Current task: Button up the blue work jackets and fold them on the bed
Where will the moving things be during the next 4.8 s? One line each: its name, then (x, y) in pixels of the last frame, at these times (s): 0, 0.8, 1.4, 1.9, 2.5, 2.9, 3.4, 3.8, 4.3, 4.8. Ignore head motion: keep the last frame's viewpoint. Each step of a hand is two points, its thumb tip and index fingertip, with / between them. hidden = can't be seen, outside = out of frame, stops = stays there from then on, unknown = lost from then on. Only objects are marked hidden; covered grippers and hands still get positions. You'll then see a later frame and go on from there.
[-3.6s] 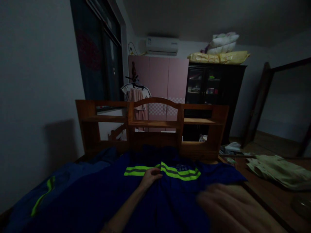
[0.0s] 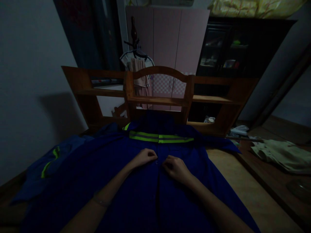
left hand: (157, 157)/(157, 159) (157, 158)/(160, 159) (161, 157)/(159, 161) (159, 160)/(158, 158) (159, 162)/(159, 157) (159, 160)/(158, 157) (160, 162)/(157, 157) (158, 164)/(159, 160) (158, 164)/(162, 159) (160, 161)/(161, 160)
right hand: (166, 165)/(163, 167) (164, 159)/(161, 158) (161, 164)/(162, 163) (161, 164)/(161, 161) (163, 161)/(162, 161) (164, 162)/(162, 161) (163, 163)/(162, 163) (163, 165)/(161, 165) (162, 161)/(163, 162) (162, 161)/(163, 162)

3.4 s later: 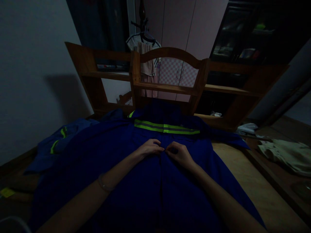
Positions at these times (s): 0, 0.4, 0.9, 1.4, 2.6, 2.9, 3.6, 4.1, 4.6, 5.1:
dark blue work jacket with reflective stripes: (160, 162) (160, 162) (160, 162) (161, 161) (161, 164) (161, 163) (161, 164) (157, 175) stops
left hand: (165, 150)/(162, 145) (163, 152)/(164, 148) (163, 151)/(167, 148) (165, 149)/(166, 148) (166, 153)/(164, 152) (166, 151)/(165, 150) (164, 149)/(164, 149) (155, 174)/(156, 173) (160, 191)/(157, 187) (162, 182)/(162, 181)
right hand: (168, 151)/(167, 151) (167, 153)/(166, 153) (167, 149)/(168, 151) (167, 149)/(168, 150) (168, 151)/(168, 151) (169, 149)/(168, 150) (176, 142)/(174, 142) (181, 180)/(175, 176) (172, 196)/(165, 189) (173, 191)/(167, 184)

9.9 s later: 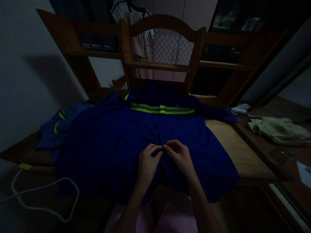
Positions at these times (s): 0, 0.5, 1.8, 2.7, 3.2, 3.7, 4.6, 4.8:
right hand: (166, 145)/(167, 146) (174, 142)/(171, 145) (177, 141)/(176, 142) (176, 145)/(174, 146) (178, 148)/(176, 150) (170, 132)/(168, 135) (168, 155)/(171, 160) (166, 146)/(168, 157)

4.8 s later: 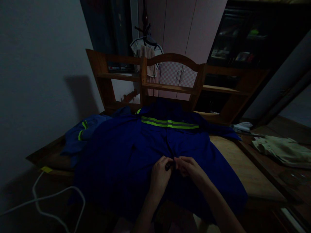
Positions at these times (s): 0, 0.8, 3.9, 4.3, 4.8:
left hand: (173, 164)/(175, 164) (172, 163)/(174, 163) (176, 162)/(174, 163) (176, 162)/(174, 163) (173, 157)/(173, 160)

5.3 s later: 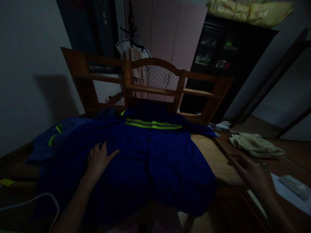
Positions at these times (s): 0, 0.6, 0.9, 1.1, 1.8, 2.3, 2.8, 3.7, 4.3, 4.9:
dark blue work jacket with reflective stripes: (148, 153) (144, 153) (144, 152) (143, 152) (145, 138) (148, 135) (148, 138) (148, 135) stops
left hand: (117, 150)/(107, 143) (103, 133)/(102, 132) (106, 130)/(104, 129) (105, 130)/(104, 129) (136, 122)/(142, 120) (152, 138)/(156, 133) (153, 143)/(152, 141) (154, 136)/(156, 136) (157, 138)/(155, 139) (154, 139)/(152, 138)
right hand: (222, 156)/(220, 155) (195, 140)/(195, 138) (189, 144)/(195, 144) (190, 141)/(191, 142) (183, 123)/(190, 115) (166, 141)/(161, 142) (160, 144)/(156, 141) (160, 136)/(158, 136) (157, 140)/(157, 140) (157, 140)/(157, 140)

